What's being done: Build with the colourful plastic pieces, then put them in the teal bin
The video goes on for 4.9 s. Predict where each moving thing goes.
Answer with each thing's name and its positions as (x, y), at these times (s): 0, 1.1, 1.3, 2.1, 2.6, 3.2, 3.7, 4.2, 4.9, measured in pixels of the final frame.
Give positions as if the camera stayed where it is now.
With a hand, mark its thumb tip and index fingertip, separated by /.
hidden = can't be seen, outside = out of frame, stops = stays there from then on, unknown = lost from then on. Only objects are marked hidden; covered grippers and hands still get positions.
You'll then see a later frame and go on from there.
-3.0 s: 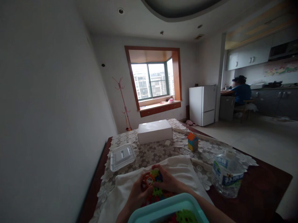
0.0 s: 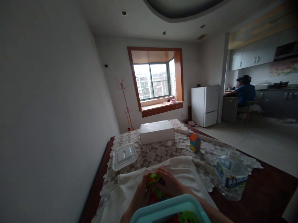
lime green plastic piece: (158, 193) (158, 193) (158, 193) (158, 193) (158, 193) (158, 193) (157, 188) (154, 179) (152, 176)
left hand: (154, 185)/(155, 170) (152, 180)/(155, 172) (152, 178)/(154, 173) (153, 180)/(154, 173) (150, 182)/(153, 174) (151, 182)/(152, 175) (148, 183)/(151, 174) (150, 182)/(151, 173) (150, 179)/(150, 171)
right hand: (157, 183)/(152, 180) (156, 180)/(148, 176) (157, 181)/(154, 178) (160, 177)/(157, 177) (159, 180)/(156, 181) (158, 185)/(156, 182) (158, 185)/(154, 185) (157, 180)/(156, 180) (158, 181)/(155, 178)

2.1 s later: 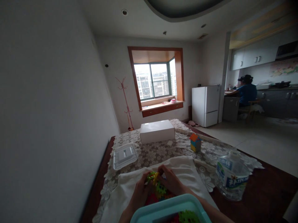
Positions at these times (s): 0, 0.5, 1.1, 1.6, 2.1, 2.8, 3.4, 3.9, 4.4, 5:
lime green plastic piece: (160, 191) (160, 191) (160, 191) (158, 187) (155, 178) (153, 176) (154, 178) (152, 179) hidden hidden
dark blue plastic piece: hidden (162, 178) (162, 181) (161, 180) (162, 177) (162, 177) (161, 179) (165, 179) (164, 176) (158, 172)
right hand: (160, 176)/(158, 176) (159, 180)/(157, 180) (159, 185)/(157, 181) (158, 185)/(155, 184) (158, 179)/(157, 180) (159, 181)/(155, 177) (158, 182)/(156, 179) (159, 181)/(159, 184) (161, 178)/(157, 177) (161, 171)/(160, 173)

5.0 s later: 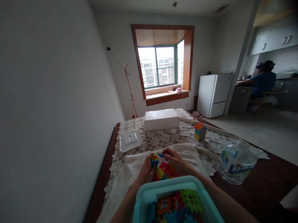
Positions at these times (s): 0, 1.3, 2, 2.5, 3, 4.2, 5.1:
red plastic piece: (164, 167) (159, 163) hidden hidden hidden hidden hidden
red plastic piece: hidden hidden (157, 176) (157, 176) (157, 163) (154, 162) hidden
left hand: (154, 164)/(154, 154) (159, 171)/(156, 155) (155, 164)/(154, 154) (154, 165)/(154, 154) (153, 162)/(154, 154) (153, 167)/(153, 153) (157, 167)/(154, 154)
right hand: (164, 155)/(163, 156) (162, 167)/(159, 163) (161, 173)/(161, 173) (161, 173)/(159, 175) (161, 164)/(159, 164) (160, 174)/(158, 174) (164, 179)/(161, 177)

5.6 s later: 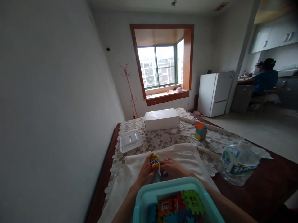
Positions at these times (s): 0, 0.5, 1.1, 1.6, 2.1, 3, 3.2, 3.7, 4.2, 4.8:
yellow plastic piece: hidden hidden hidden (167, 168) (167, 168) (167, 168) (161, 165) (163, 156) (162, 168) (163, 170)
left hand: (157, 166)/(154, 154) (157, 166)/(154, 155) (157, 165)/(153, 154) (158, 170)/(154, 154) (161, 173)/(154, 154) (159, 174)/(155, 154) (161, 177)/(155, 154) (159, 171)/(154, 155) (159, 177)/(156, 155) (160, 170)/(156, 155)
right hand: (163, 181)/(161, 178) (159, 169)/(159, 165) (164, 169)/(164, 164) (166, 160)/(166, 160) (163, 167)/(158, 166) (164, 162)/(165, 164) (162, 165)/(161, 165) (164, 152)/(168, 154) (161, 167)/(160, 167) (175, 168)/(176, 164)

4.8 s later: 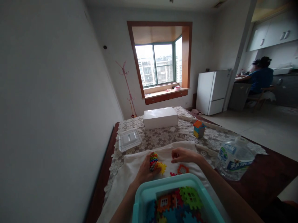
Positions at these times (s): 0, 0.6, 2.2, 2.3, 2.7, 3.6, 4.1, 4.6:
orange plastic frame piece: (183, 170) (178, 169) (160, 166) (160, 166) (160, 167) (159, 165) (158, 164) hidden
right hand: (173, 165)/(175, 162) (179, 175)/(178, 166) unknown

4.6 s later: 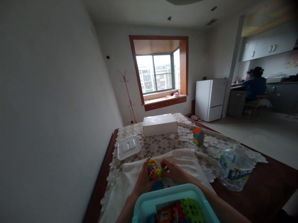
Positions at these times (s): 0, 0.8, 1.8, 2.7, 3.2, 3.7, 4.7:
teal blue plastic piece: (158, 185) (158, 185) (161, 174) (160, 173) (160, 173) hidden hidden
purple plastic piece: (177, 177) (177, 177) (177, 177) (173, 169) (166, 167) (165, 170) (161, 172)
right hand: (162, 176)/(162, 170) (158, 192)/(155, 184) (163, 172)/(164, 172) (172, 176)/(169, 171) (163, 168)/(163, 167) (163, 178)/(164, 173) unknown

